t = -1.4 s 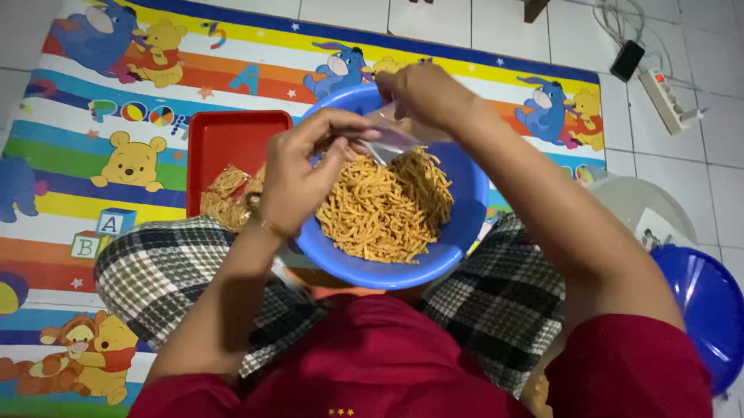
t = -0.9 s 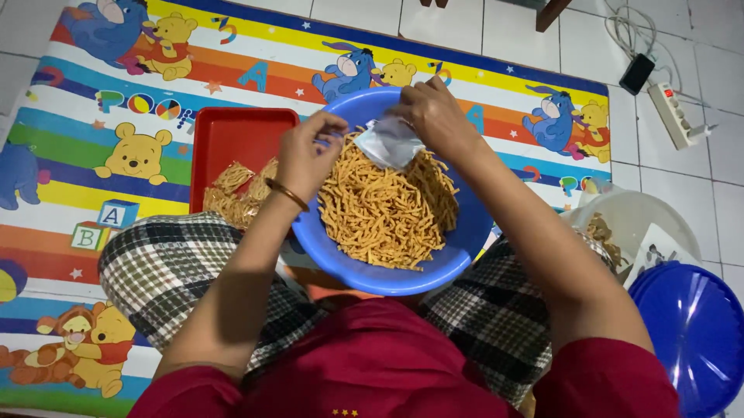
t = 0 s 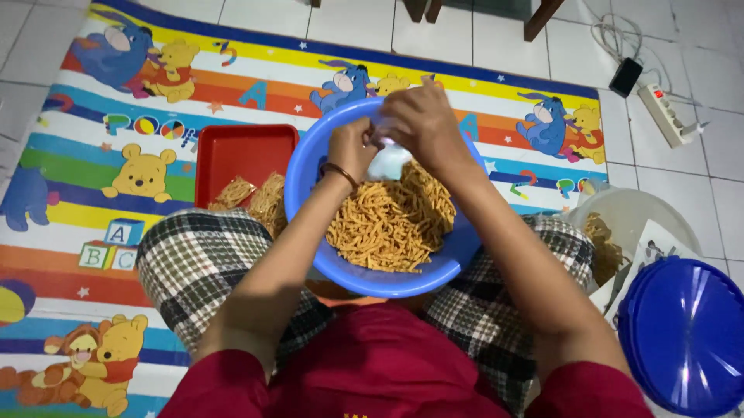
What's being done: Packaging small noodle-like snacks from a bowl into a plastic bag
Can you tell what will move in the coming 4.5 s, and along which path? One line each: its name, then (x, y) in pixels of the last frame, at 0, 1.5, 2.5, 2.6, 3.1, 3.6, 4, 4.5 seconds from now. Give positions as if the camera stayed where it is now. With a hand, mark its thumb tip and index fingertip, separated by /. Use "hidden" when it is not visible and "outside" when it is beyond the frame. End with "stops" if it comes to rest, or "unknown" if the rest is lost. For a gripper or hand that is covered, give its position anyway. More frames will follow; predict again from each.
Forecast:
pack of clear plastic bags: (389, 151) (390, 147) (388, 131) stops
small clear plastic bag: hidden hidden (386, 192) (386, 188) (377, 204) (358, 193) (361, 196) (362, 206)
left hand: (378, 143)/(372, 143) (343, 139)/(339, 129) (375, 197)/(383, 181) (374, 193)/(388, 170) (373, 194)/(374, 184) (352, 183)/(357, 166) (360, 197)/(371, 175) (360, 201)/(374, 178)
right hand: (379, 134)/(381, 115) (413, 144)/(422, 118) (403, 166)/(398, 149) (402, 168)/(398, 147) (412, 161)/(409, 143) (415, 245)/(406, 229) (414, 238)/(408, 208) (414, 232)/(408, 212)

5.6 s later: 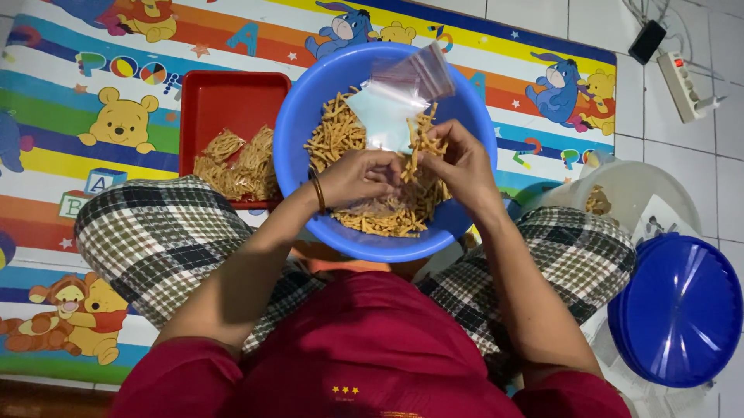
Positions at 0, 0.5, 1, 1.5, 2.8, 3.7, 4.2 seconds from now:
small clear plastic bag: (378, 200) (372, 200) (380, 195) (375, 195) (386, 175) (393, 174) (396, 169)
handful of noodle snacks: (422, 145) (401, 162) (405, 168) (395, 169) (385, 171) (393, 175) (394, 177)
left hand: (389, 189)/(399, 181) (394, 174)/(391, 166) (388, 171)/(387, 171) (386, 170)/(389, 166) (385, 167)/(387, 162) (393, 179)/(392, 174) (390, 175)/(390, 172)
right hand: (413, 160)/(426, 141) (407, 172)/(409, 151) (414, 179)/(406, 161) (410, 174)/(399, 153) (403, 179)/(404, 161) (409, 172)/(407, 166) (409, 170)/(406, 168)

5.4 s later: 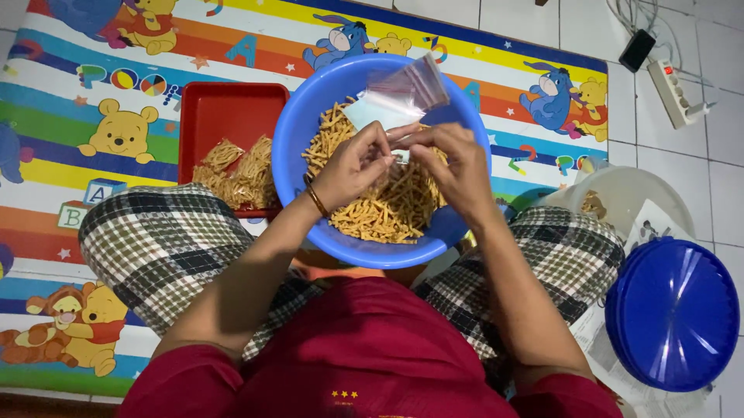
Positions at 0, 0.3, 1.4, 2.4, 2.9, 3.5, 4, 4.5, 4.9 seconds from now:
small clear plastic bag: (398, 157) (385, 170) (371, 141) (365, 153) (375, 154) (374, 154) (376, 158) stops
handful of noodle snacks: (395, 171) (383, 175) (369, 141) (361, 153) (371, 154) (371, 154) (374, 157) stops
thin snack stick: hidden hidden hidden hidden (449, 126) (460, 123) (447, 128) (398, 148) hidden
left hand: (397, 163)/(394, 158) (402, 164)/(364, 75) (361, 130)/(378, 115) (355, 131)/(378, 123) (357, 126)/(389, 128) (357, 127)/(387, 127) (364, 132)/(390, 131) (368, 138)/(392, 135) (371, 138)/(395, 137)
right hand: (413, 150)/(411, 146) (412, 158)/(411, 151) (429, 167)/(427, 163) (455, 156)/(458, 142) (467, 123)/(475, 115) (482, 114)/(490, 106) (472, 121)/(474, 115) (416, 146)/(421, 136) (425, 141)/(437, 129)

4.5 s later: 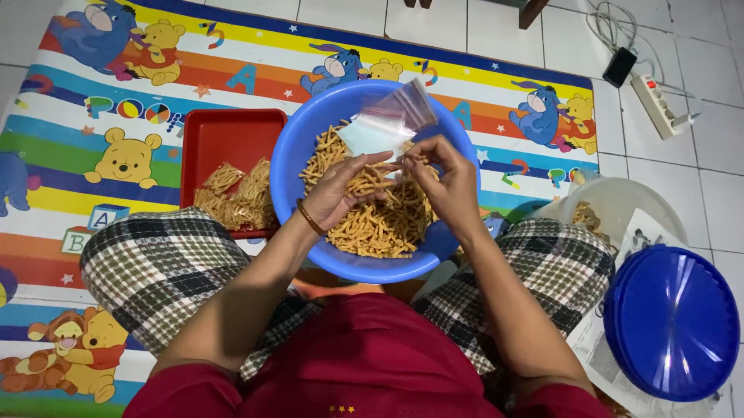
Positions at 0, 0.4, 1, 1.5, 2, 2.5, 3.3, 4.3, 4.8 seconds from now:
small clear plastic bag: (371, 179) (372, 178) (371, 181) (374, 174) (375, 173) (374, 166) (368, 166) (376, 163) (338, 136)
handful of noodle snacks: (369, 179) (370, 178) (368, 181) (369, 174) (369, 174) (369, 168) (365, 166) (374, 163) (336, 137)
left hand: (361, 157)/(384, 154) (363, 157)/(387, 155) (360, 153)/(388, 153) (356, 148)/(385, 148) (358, 149)/(385, 148) (357, 148)/(379, 144) (372, 169)/(380, 139) (384, 175)/(388, 151) (345, 149)/(345, 118)
right hand: (406, 164)/(411, 154) (414, 159)/(425, 147) (405, 161)/(410, 147) (423, 177)/(415, 161) (430, 177)/(425, 164) (427, 154)/(428, 144) (456, 155)/(458, 146) (410, 150)/(422, 133) (365, 193)/(347, 184)

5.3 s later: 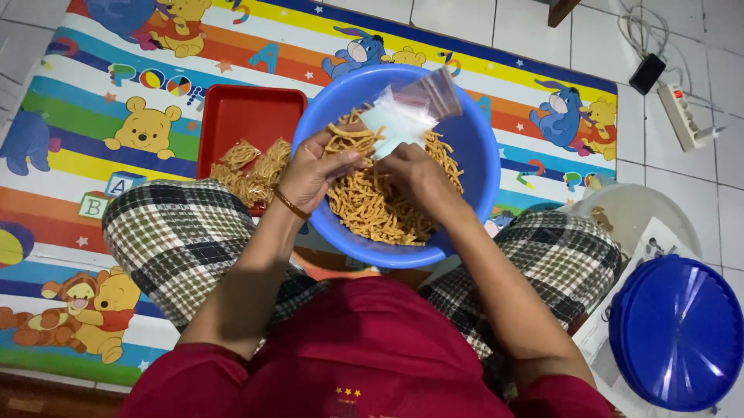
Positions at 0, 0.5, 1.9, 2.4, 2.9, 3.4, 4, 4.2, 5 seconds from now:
small clear plastic bag: (352, 142) (363, 147) (387, 172) (384, 168) (357, 132) (369, 142) (380, 156) (385, 163) (370, 143)
handful of noodle snacks: (350, 142) (360, 147) (384, 172) (382, 168) (354, 133) (367, 143) (377, 156) (382, 163) (368, 143)
left hand: (356, 156)/(353, 127) (368, 163)/(368, 135) (391, 186)/(394, 153) (391, 182)/(396, 151) (364, 147)/(359, 119) (378, 160)/(371, 131) (382, 170)/(381, 139) (387, 178)/(390, 146) (375, 160)/(374, 129)
right hand: (386, 175)/(381, 172) (438, 143)/(445, 122) (414, 151)/(428, 135) (414, 157)/(417, 134) (389, 193)/(388, 184) (378, 215)/(368, 197) (461, 140)/(468, 127) (420, 152)/(421, 142) (419, 186)/(422, 181)

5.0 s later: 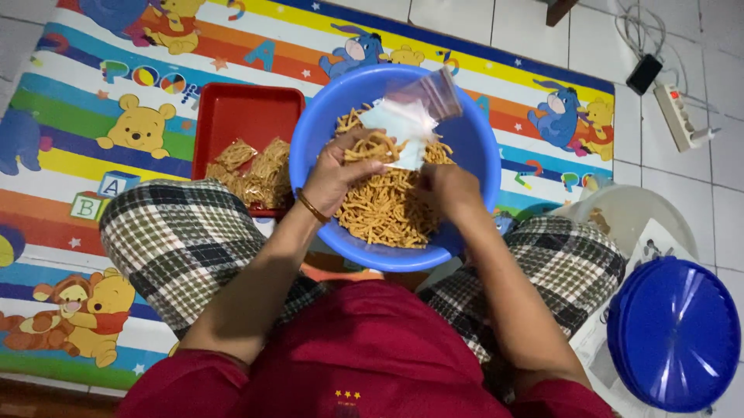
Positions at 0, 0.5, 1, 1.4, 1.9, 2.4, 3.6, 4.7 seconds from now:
small clear plastic bag: (372, 149) (385, 164) (380, 152) (374, 148) (378, 156) (393, 172) (391, 170) (372, 144)
handful of noodle snacks: (370, 149) (383, 164) (377, 152) (372, 148) (376, 156) (390, 172) (387, 170) (370, 144)
left hand: (377, 166)/(376, 135) (392, 180)/(392, 145) (386, 168)/(388, 134) (379, 164)/(377, 131) (386, 171)/(387, 138) (396, 187)/(403, 156) (391, 186)/(399, 146) (369, 150)/(374, 127)
right hand: (420, 190)/(423, 185) (443, 148)/(444, 135) (443, 135)/(441, 124) (403, 182)/(400, 169) (472, 155)/(472, 142) (449, 166)/(448, 153) (441, 150)/(450, 140) (424, 172)/(421, 170)

